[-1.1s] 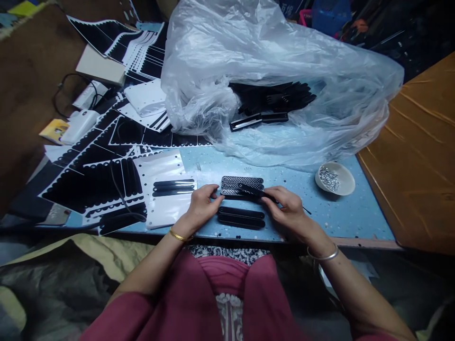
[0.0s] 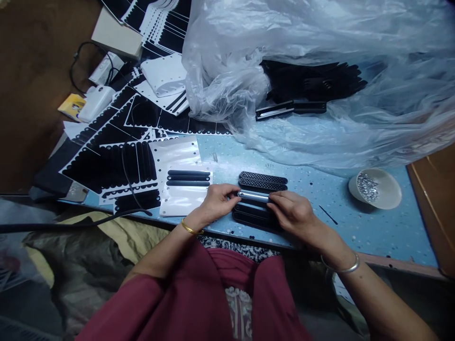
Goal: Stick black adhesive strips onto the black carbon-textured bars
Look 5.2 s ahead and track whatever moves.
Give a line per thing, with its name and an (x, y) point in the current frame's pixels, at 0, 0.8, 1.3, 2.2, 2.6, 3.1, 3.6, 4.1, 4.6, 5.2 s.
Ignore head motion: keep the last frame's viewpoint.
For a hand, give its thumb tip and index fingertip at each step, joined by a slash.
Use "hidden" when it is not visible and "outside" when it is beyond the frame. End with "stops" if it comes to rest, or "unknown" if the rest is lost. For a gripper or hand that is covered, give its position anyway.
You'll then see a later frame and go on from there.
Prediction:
black adhesive strip: (255, 196) (253, 196) (254, 196) (255, 196) (256, 197) (256, 197) (263, 200) stops
black carbon-textured bar: (255, 198) (253, 198) (254, 198) (255, 198) (256, 198) (257, 199) (263, 201) stops
right hand: (271, 204)/(264, 201) (269, 203)/(263, 201) (269, 202)/(263, 200) (269, 203)/(265, 199) (269, 203)/(265, 199) (271, 204)/(267, 198) (291, 208)/(291, 202) (275, 201)/(279, 205) (289, 192)/(284, 204) (284, 197)/(284, 207)

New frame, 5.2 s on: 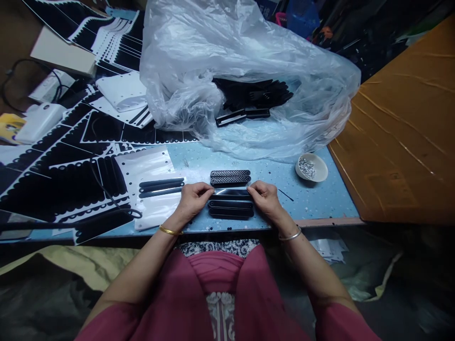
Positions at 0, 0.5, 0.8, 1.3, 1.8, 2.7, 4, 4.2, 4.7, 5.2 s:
black adhesive strip: (161, 188) (161, 188) (161, 188) (161, 188) (161, 188) (161, 188) (170, 217) (170, 231) (272, 193) (226, 224)
white backing sheet with a few black strips: (153, 187) (153, 187) (153, 187) (153, 187) (153, 187) (165, 226) (171, 224) (171, 223) (159, 166) (159, 168)
left hand: (214, 190)/(215, 192) (213, 191)/(216, 190) (213, 192)/(216, 191) (213, 192)/(216, 191) (186, 201)/(187, 185) (137, 243)/(136, 242) (153, 243)/(158, 234) (151, 230)/(159, 235) (132, 165)/(131, 175) (231, 229)/(224, 236)
right hand: (249, 187)/(251, 195) (237, 192)/(242, 196) (239, 188)/(244, 197) (234, 185)/(241, 198) (246, 219)/(242, 226) (162, 243)/(165, 223) (163, 230)/(155, 226) (162, 234)/(153, 227) (274, 185)/(269, 177) (230, 233)/(224, 227)

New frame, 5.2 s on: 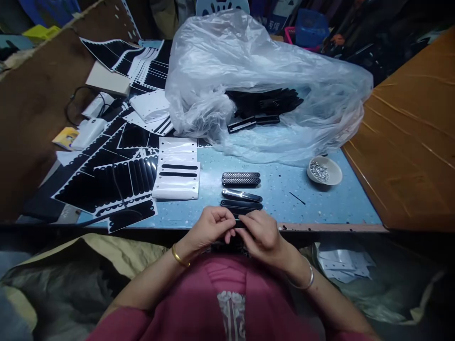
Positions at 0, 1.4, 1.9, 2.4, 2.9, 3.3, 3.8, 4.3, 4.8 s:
black adhesive strip: (237, 222) (263, 175) (268, 179) (264, 180) (237, 186) stops
black carbon-textured bar: (241, 181) (241, 181) (241, 181) (241, 181) (241, 181) (240, 190) stops
left hand: (242, 222)/(235, 230) (222, 183)/(222, 183) (223, 184)/(222, 182) (201, 189)/(202, 187) (222, 190)/(225, 185) (223, 191)/(226, 185) stops
right hand: (241, 228)/(235, 221) (268, 181)/(269, 181) (273, 185)/(275, 184) (269, 186)/(269, 185) (256, 189)/(257, 188) (252, 191)/(251, 189) stops

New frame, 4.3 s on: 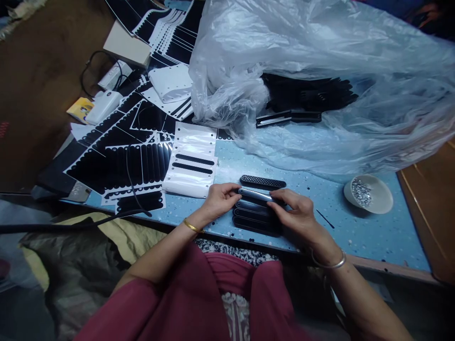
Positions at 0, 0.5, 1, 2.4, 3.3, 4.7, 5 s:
left hand: (240, 197)/(242, 188) (241, 197)/(242, 188) (240, 196)/(243, 188) (243, 188)/(244, 184) (244, 197)/(246, 187) stops

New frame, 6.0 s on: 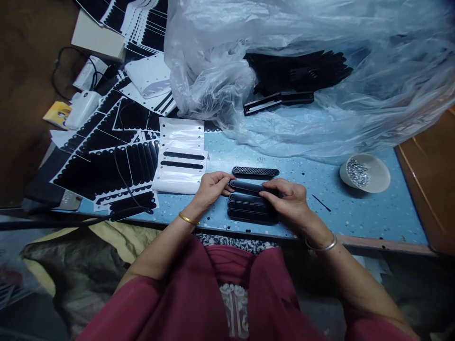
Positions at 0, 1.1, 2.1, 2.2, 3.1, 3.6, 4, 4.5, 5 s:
right hand: (262, 190)/(261, 189) (263, 189)/(262, 186) (269, 191)/(268, 182) (279, 187)/(277, 179) (268, 183)/(273, 189) (281, 175)/(273, 182) (260, 182)/(270, 187) (275, 181)/(273, 184) (269, 177)/(271, 187)

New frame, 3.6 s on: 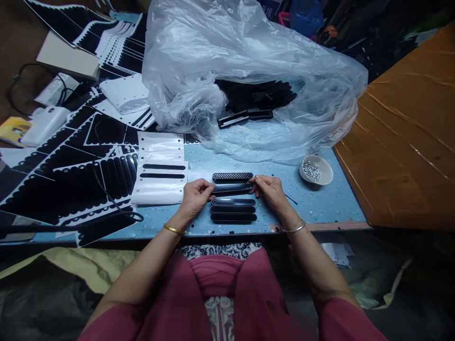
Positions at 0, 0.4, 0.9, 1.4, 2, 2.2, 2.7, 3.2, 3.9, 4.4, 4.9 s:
black adhesive strip: (232, 189) (230, 188) (230, 188) (229, 189) (226, 198) stops
black carbon-textured bar: (232, 190) (230, 189) (230, 189) (230, 190) (226, 199) stops
white backing sheet with a few black strips: (161, 170) (161, 170) (161, 170) (161, 170) (161, 170) (161, 170) (158, 172) (169, 157) hidden hidden (162, 226)
sheet full of black adhesive strips: (98, 185) (98, 185) (98, 185) (98, 185) (98, 185) (98, 185) (106, 190) (123, 192) (105, 178) (100, 189) (135, 189)
left hand: (217, 187)/(215, 189) (216, 187)/(215, 189) (217, 188)/(215, 189) (216, 189)/(215, 191) (193, 198)/(199, 193) (130, 232)/(136, 222) (105, 205)/(100, 192) (123, 182)/(110, 174) outside (21, 163)/(31, 157) (132, 251)/(153, 251)
right hand: (253, 177)/(248, 184) (237, 185)/(247, 189) (249, 183)/(249, 185) (244, 180)/(247, 189) (256, 185)/(258, 194) (209, 237)/(210, 239) (147, 208)/(152, 197) (169, 162)/(174, 168) (114, 159)/(127, 153) (53, 200)/(82, 183) (148, 173)/(156, 163)

